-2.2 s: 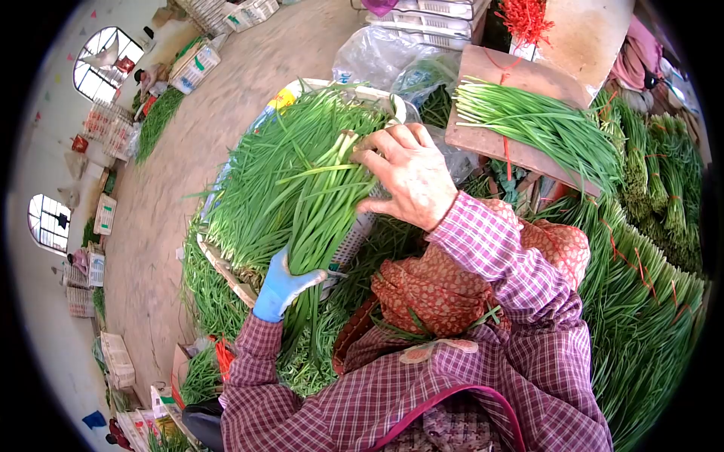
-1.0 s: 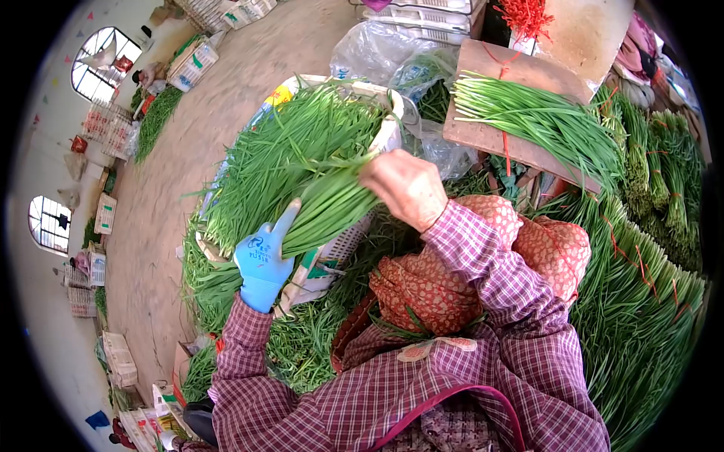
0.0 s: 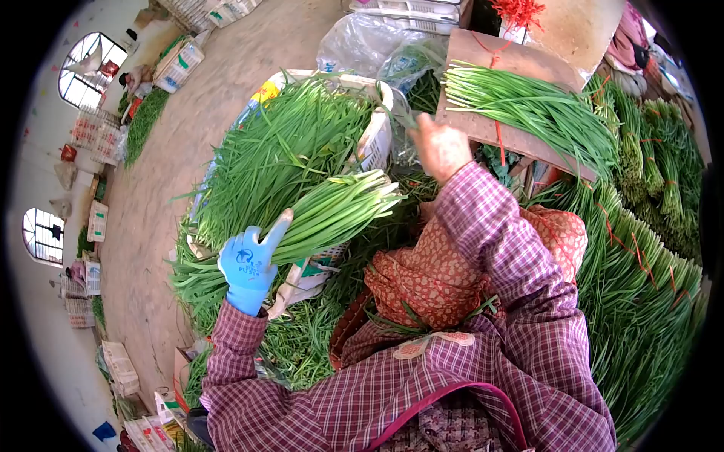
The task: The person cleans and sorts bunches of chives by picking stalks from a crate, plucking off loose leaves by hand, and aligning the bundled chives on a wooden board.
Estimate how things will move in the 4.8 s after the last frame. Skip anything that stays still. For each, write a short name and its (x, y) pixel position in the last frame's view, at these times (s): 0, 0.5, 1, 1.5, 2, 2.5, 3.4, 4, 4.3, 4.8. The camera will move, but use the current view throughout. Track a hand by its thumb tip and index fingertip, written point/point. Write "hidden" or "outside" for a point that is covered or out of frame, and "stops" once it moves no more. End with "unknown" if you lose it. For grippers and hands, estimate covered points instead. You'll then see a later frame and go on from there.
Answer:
bunch of green chives: (319, 220) (321, 225) (324, 231) (306, 229) (292, 217) (286, 213) (345, 233) (337, 229) (319, 235) (329, 236)
left hand: (257, 254)/(286, 213) (259, 250)/(293, 213) (264, 246)/(301, 218) (250, 264)/(271, 223) (251, 252)/(253, 218) (277, 267)/(265, 234) (332, 292)/(342, 296) (329, 290)/(336, 282) (315, 293)/(325, 289) (327, 291)/(333, 279)
right hand: (407, 132)/(423, 129) (351, 192)/(379, 171) (368, 193)/(375, 185) (427, 157)/(435, 155) (383, 166)/(396, 154) (435, 139)/(442, 134) (411, 110)/(407, 118) (368, 161)/(379, 153) (440, 111)/(449, 111) (362, 198)/(371, 183)

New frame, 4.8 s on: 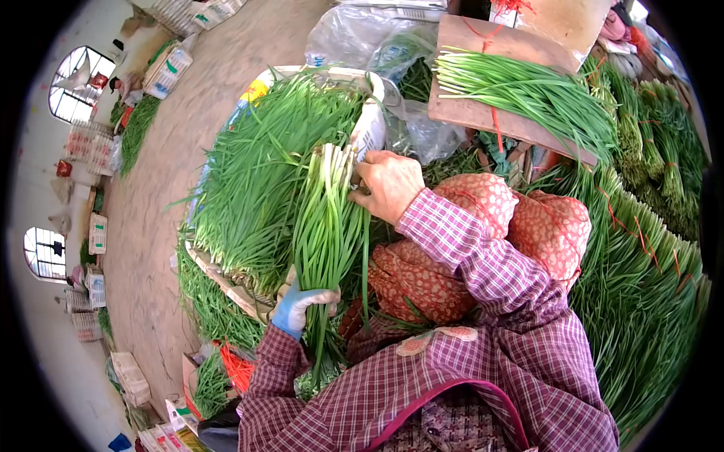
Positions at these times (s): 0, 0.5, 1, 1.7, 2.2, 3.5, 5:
bunch of green chives: (326, 235) (331, 236) (336, 233) (348, 234) (339, 219) (357, 227) (227, 145)
left hand: (327, 292)/(333, 278) (327, 297)/(336, 279) (346, 284)/(335, 263) (348, 291)/(346, 276) (333, 278)/(344, 281) (272, 135)/(319, 95) (124, 77)/(120, 76)
right hand: (357, 194)/(366, 179) (385, 119)/(398, 111) (335, 185)/(349, 139) (430, 100)/(416, 107) (395, 154)/(410, 137) (338, 202)/(324, 193) (360, 190)/(369, 186)

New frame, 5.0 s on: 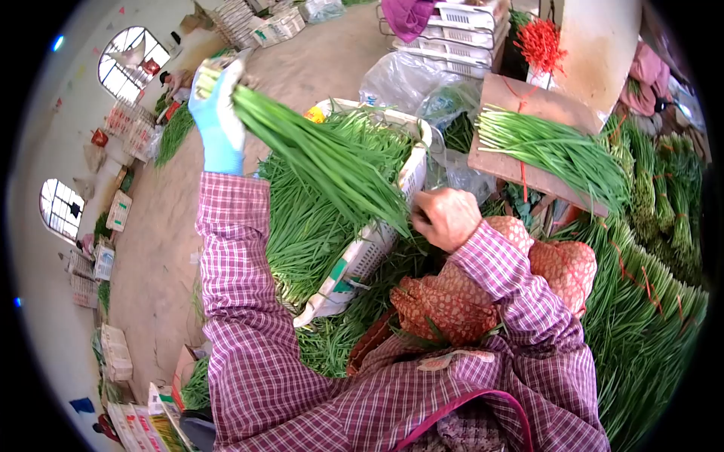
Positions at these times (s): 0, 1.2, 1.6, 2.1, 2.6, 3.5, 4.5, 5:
bunch of green chives: (311, 153) (462, 112) (565, 109) (539, 134) (532, 134) hidden hidden hidden
bunch of green chives: hidden hidden hidden hidden hidden (346, 149) (322, 143) (336, 91)
left hand: (235, 65)/(225, 63) (424, 88)/(417, 16) (484, 61)/(480, 51) (538, 129)/(530, 114) (449, 114)/(442, 97) (353, 147)/(335, 131) (332, 169)/(318, 143) (329, 190)/(305, 169)
right hand: (414, 212)/(421, 210) (449, 136)/(466, 59) (566, 116)/(564, 84) (532, 141)/(535, 106) (536, 130)/(538, 113) (474, 147)/(472, 124) (304, 139)/(306, 100) (352, 30)/(352, 24)

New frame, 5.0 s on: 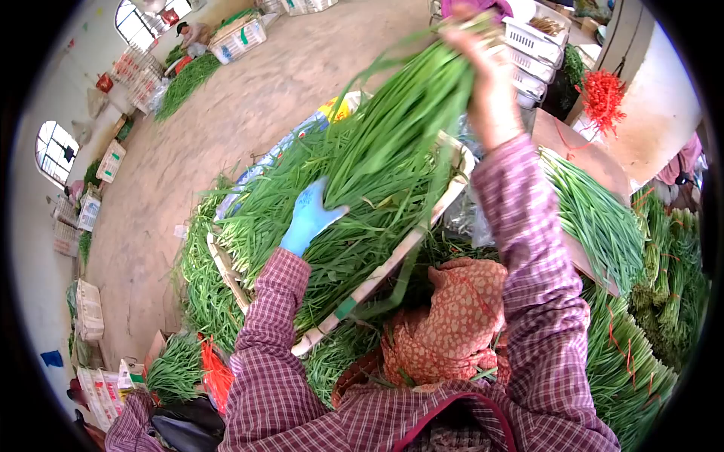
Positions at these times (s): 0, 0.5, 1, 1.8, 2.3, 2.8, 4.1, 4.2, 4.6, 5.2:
bunch of green chives: (405, 113) (543, 242) (439, 300) (384, 278) (375, 270) (387, 276) (381, 293) (386, 296) (390, 301) (390, 300)
left hand: (347, 209)/(323, 177) (276, 222)/(276, 146) (416, 335)/(458, 305) (393, 303)/(406, 294) (385, 335)/(384, 316) (384, 348)/(383, 330) (365, 367)/(374, 340) (369, 368)/(378, 341) (372, 373)/(379, 349) (374, 371)/(380, 343)
right hand: (455, 36)/(452, 26) (617, 131)/(597, 83) (435, 190)/(424, 164) (396, 330)/(407, 298) (419, 288)/(464, 211) (449, 251)/(456, 240) (499, 223)/(510, 212) (463, 256)/(476, 240) (485, 234)/(488, 237) (450, 264)/(463, 252)

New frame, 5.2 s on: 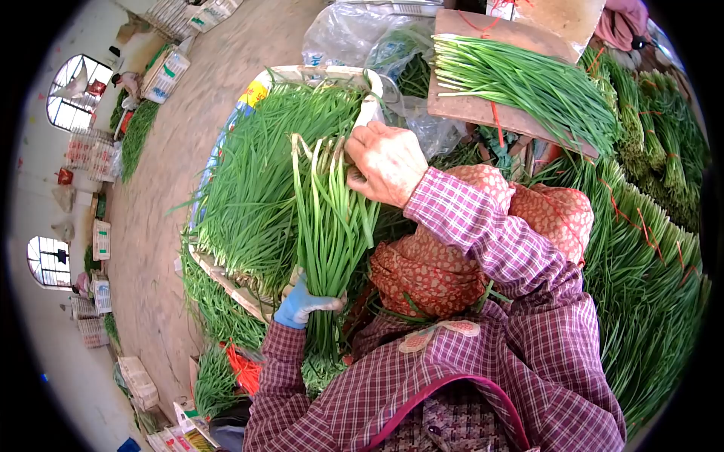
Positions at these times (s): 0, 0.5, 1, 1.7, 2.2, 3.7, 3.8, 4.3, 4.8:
bunch of green chives: (331, 232) (328, 232) (331, 233) (331, 234) (334, 234) (319, 240) (318, 240) (332, 236) (338, 229)
left hand: (339, 306)/(341, 278) (338, 303)/(338, 277) (341, 306)/(345, 282) (354, 301)/(349, 276) (354, 300)/(352, 278) (329, 308)/(335, 282) (329, 305)/(333, 280) (343, 305)/(334, 264) (343, 306)/(337, 267)
right hand: (356, 171)/(361, 153) (382, 139)/(382, 122) (356, 158)/(354, 146) (344, 206)/(354, 194) (344, 211)/(358, 194) (355, 196)/(357, 180) (357, 191)/(359, 181) (351, 195)/(351, 169) (380, 140)/(393, 136)

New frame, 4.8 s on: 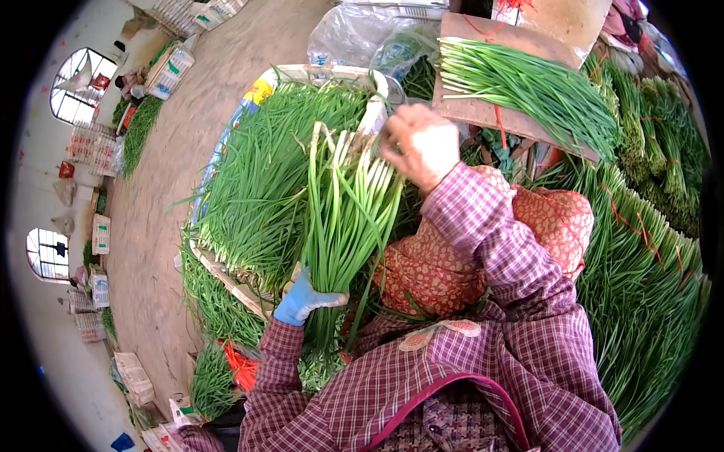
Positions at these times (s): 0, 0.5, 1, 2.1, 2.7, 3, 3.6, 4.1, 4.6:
bunch of green chives: (342, 226) (335, 228) (326, 215) (311, 204) (302, 208) (306, 208) (321, 215) (322, 217) (324, 210)
left hand: (345, 303)/(340, 264) (338, 296)/(332, 263) (315, 273)/(302, 232) (273, 255)/(272, 202) (254, 259)/(259, 203) (257, 256)/(264, 200) (272, 255)/(288, 201) (270, 252)/(288, 201) (268, 256)/(279, 203)
right hand: (386, 138)/(399, 134) (398, 144)/(406, 122) (369, 170)/(365, 152) (373, 155)/(373, 144) (365, 160)/(400, 158) (378, 158)/(394, 159) (357, 151)/(367, 146) (346, 185)/(354, 146) (426, 108)/(416, 113)

